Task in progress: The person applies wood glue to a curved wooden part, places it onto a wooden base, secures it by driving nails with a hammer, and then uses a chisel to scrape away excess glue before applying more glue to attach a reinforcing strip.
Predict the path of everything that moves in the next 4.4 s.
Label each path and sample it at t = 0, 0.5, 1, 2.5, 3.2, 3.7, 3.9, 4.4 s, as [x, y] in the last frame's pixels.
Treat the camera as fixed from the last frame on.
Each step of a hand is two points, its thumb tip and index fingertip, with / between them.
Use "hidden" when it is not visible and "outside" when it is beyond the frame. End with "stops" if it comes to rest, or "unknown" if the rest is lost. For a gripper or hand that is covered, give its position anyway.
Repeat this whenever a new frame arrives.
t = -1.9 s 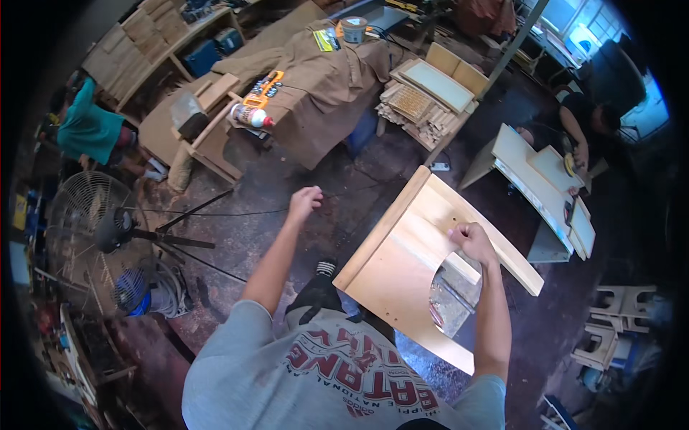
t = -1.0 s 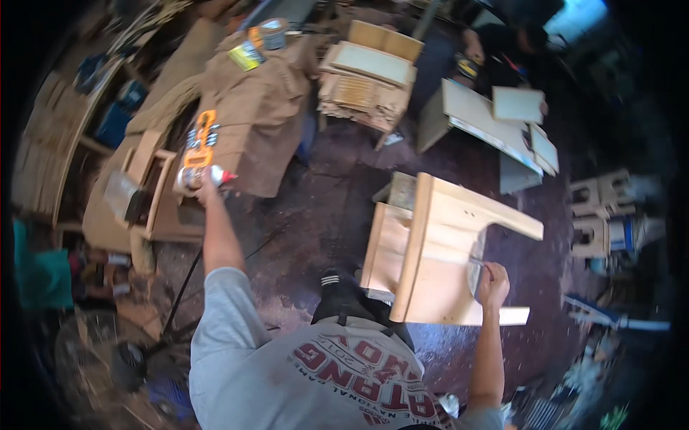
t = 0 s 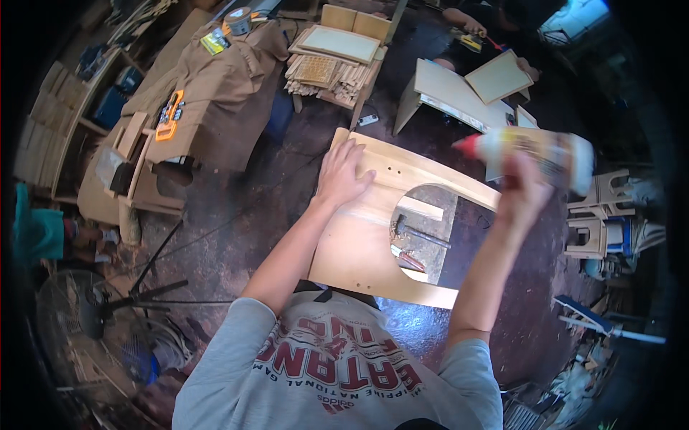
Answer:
wood glue bottle with red cap: [530, 157] [466, 167] [454, 172] [446, 170] [468, 154] [453, 163] [452, 169] [447, 167]
left hand: [371, 171]/[360, 140] [375, 175]/[367, 154] [375, 174]/[367, 153] unknown
right hand: [523, 151]/[533, 140] [458, 167]/[461, 156] [447, 175]/[453, 162] [427, 175]/[437, 159] [460, 158]/[459, 144] [439, 173]/[449, 151] [437, 179]/[447, 158] [431, 175]/[443, 158]

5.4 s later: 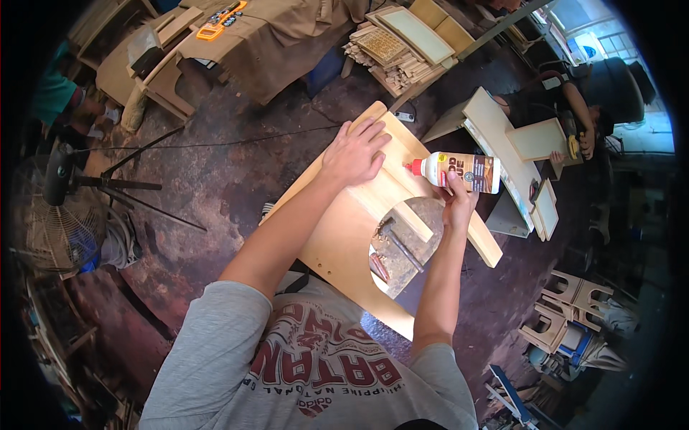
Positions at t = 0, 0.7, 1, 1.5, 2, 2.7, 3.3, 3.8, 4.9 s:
wood glue bottle with red cap: [460, 172] [464, 179] [459, 188] [455, 188] [448, 252] [451, 200] [399, 302] [371, 318] [376, 331]
left hand: [381, 153]/[387, 134] [381, 153]/[387, 134] [381, 153]/[386, 134] [381, 153]/[387, 134] [381, 152]/[386, 134] [383, 153]/[388, 133] [381, 154]/[388, 133] [345, 180]/[356, 163] [340, 180]/[351, 166]
right hand: [450, 170]/[460, 162] [459, 175]/[461, 169] [447, 185]/[458, 176] [435, 181]/[454, 171] [446, 251]/[455, 234] [437, 190]/[456, 187] [389, 304]/[410, 287] [356, 313]/[385, 303] [361, 323]/[391, 314]

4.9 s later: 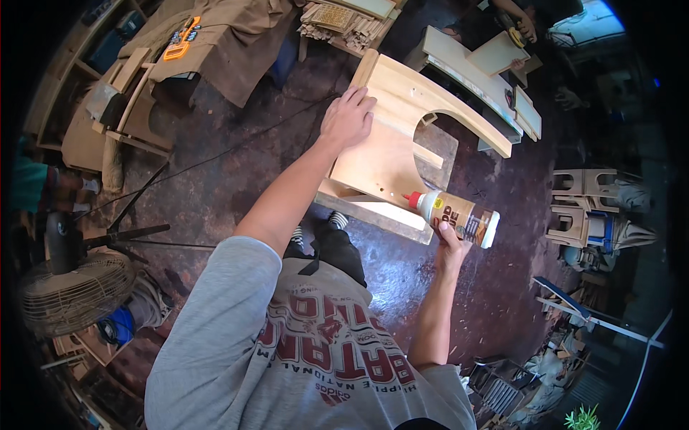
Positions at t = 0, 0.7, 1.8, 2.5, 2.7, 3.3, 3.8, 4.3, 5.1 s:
wood glue bottle with red cap: [456, 217] [426, 218] [383, 102] [170, 72] [171, 66] [176, 63] stops
left hand: [368, 112]/[372, 99] [369, 111]/[372, 99] [380, 102]/[380, 101] [176, 55]/[176, 65] [167, 53]/[177, 62] [271, 268]/[264, 265] [301, 283]/[300, 281] [371, 216]/[375, 218] [375, 187]/[381, 184]
right hand: [439, 220]/[456, 205] [407, 217]/[426, 203] [399, 103]/[388, 100] [466, 190]/[467, 189] [464, 188]/[467, 187] [406, 194]/[407, 190] [404, 201]/[402, 195] [393, 200]/[394, 195] [381, 173]/[381, 172]

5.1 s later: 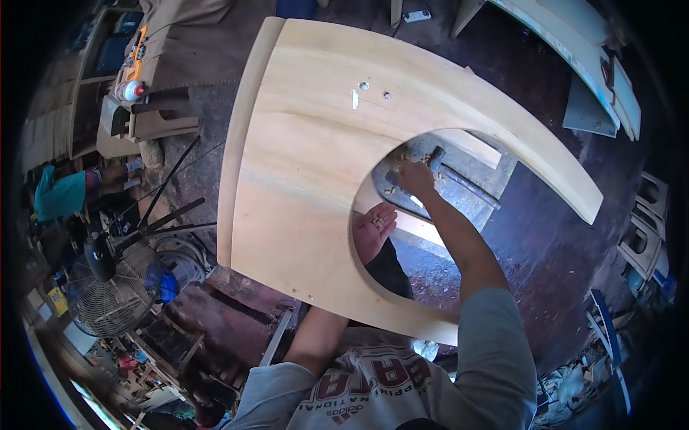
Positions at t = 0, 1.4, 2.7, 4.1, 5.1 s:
handful of small wooden dowel plugs: [379, 223] hidden hidden hidden [226, 274]
left hand: [370, 211]/[384, 201] [364, 230]/[386, 228] [337, 282]/[341, 276] [272, 265]/[275, 258] [203, 248]/[216, 234]
right hand: [401, 172]/[403, 169] [398, 226]/[397, 224] [422, 172]/[418, 163] [398, 79]/[403, 77] [196, 289]/[187, 278]

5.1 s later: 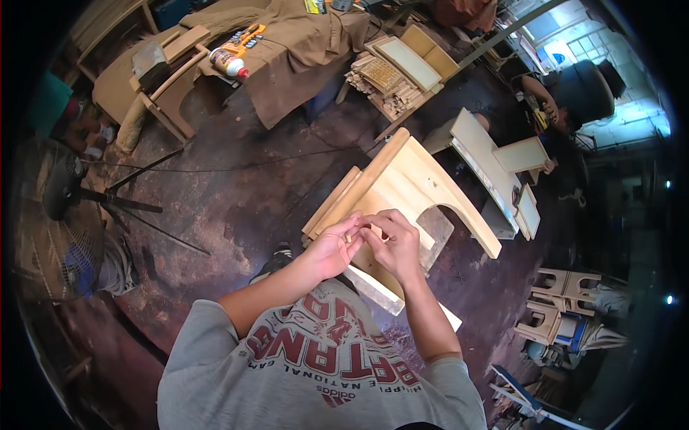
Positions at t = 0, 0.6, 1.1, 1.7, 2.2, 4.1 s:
handful of small wooden dowel plugs: [351, 236] [339, 244] [283, 251] [312, 240] [351, 238] hidden
left hand: [351, 213]/[358, 210] [344, 222]/[354, 227] [281, 230]/[291, 231] [311, 218]/[323, 218] [350, 220]/[371, 215] [334, 260]/[340, 261]
right hand: [366, 227]/[368, 218] [439, 184]/[440, 182] [433, 177]/[435, 175] [434, 179]/[437, 176] [357, 246]/[360, 240] [379, 273]/[382, 276]

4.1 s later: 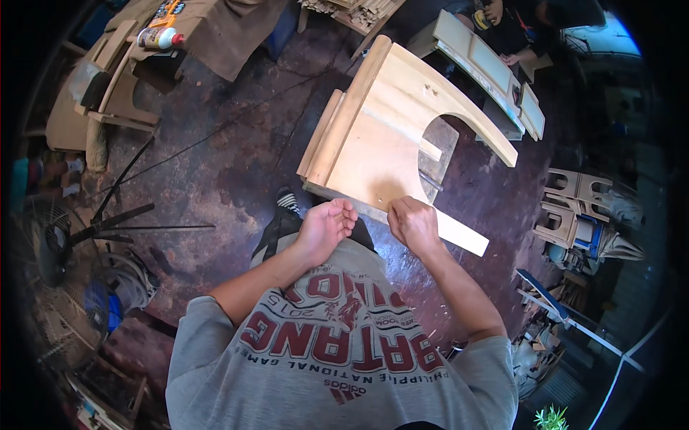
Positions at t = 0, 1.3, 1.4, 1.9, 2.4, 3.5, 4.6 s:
hammer with dark handle: [430, 180] [430, 180] [430, 180] [430, 180] [430, 180] [418, 171] [475, 93]
left hand: [339, 206]/[346, 205] [350, 202]/[376, 209] [348, 204]/[372, 210] [335, 201]/[348, 204] [355, 201]/[357, 197] [371, 133]/[338, 105] [374, 122]/[336, 105]
right hand: [393, 206]/[397, 210] [362, 226]/[360, 221] [365, 227]/[363, 221] [386, 199]/[387, 199] [393, 201]/[394, 199] [433, 181]/[434, 180] [486, 130]/[478, 127]

